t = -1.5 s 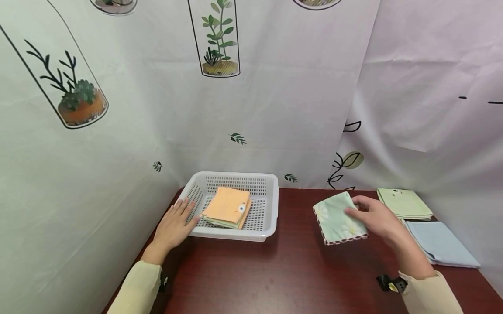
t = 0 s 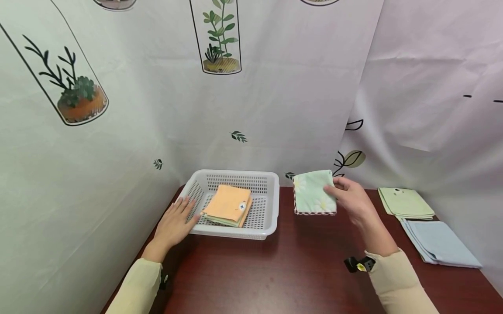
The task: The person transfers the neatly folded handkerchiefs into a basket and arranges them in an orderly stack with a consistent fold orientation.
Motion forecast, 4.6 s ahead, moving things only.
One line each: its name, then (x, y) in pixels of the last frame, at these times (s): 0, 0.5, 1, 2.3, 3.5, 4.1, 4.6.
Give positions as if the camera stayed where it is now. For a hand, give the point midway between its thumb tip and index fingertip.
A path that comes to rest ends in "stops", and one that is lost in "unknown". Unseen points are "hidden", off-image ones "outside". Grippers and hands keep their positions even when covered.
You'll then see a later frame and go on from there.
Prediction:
mint green handkerchief with checkered trim: (314, 193) (302, 187) (286, 185) (250, 187) (224, 185) (220, 189) (224, 202)
right hand: (323, 186) (310, 181) (293, 178) (253, 178) (228, 179) (223, 185) (229, 200)

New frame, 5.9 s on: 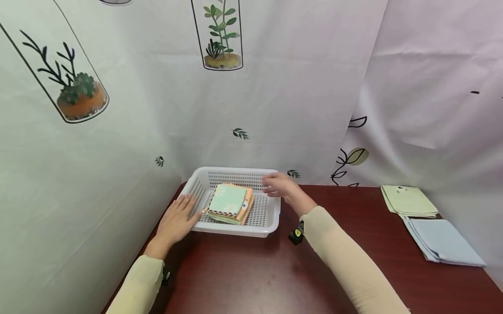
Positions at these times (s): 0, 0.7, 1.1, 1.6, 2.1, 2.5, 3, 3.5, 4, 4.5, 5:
right hand: (259, 182) (272, 184) (280, 188) (294, 194) (311, 202) (325, 206) (338, 213) (348, 216) (359, 218) (372, 219) (384, 221)

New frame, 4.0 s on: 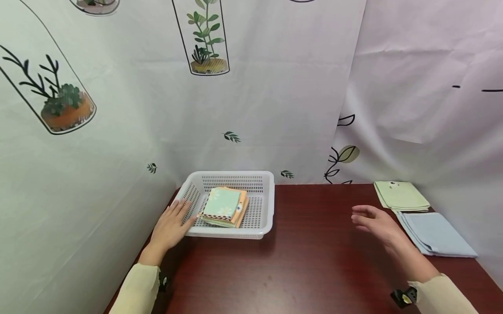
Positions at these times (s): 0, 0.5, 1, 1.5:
right hand: (352, 216) (364, 216) (376, 217) (383, 219)

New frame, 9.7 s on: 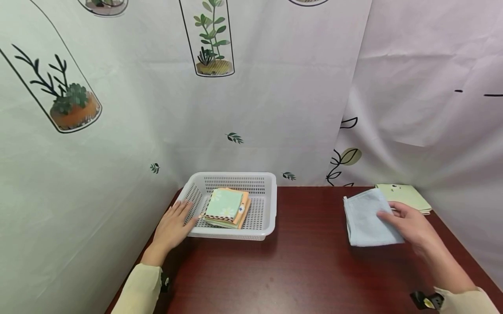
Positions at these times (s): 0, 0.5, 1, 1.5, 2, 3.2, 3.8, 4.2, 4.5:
light blue folded handkerchief: (370, 218) (363, 217) (358, 216) (350, 215) (342, 213) (324, 205) (316, 201) (309, 199) (305, 197)
right hand: (378, 213) (371, 210) (365, 209) (357, 207) (349, 205) (330, 195) (322, 192) (314, 190) (310, 188)

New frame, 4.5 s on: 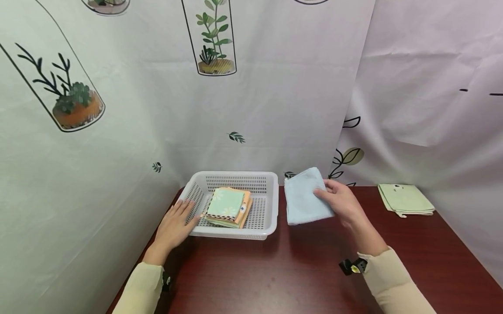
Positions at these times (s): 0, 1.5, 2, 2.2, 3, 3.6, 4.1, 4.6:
light blue folded handkerchief: (307, 197) (280, 186) (270, 184) (265, 184) (243, 182) (228, 183) (222, 185) (221, 196)
right hand: (312, 188) (285, 178) (274, 177) (269, 176) (247, 174) (232, 177) (227, 178) (225, 191)

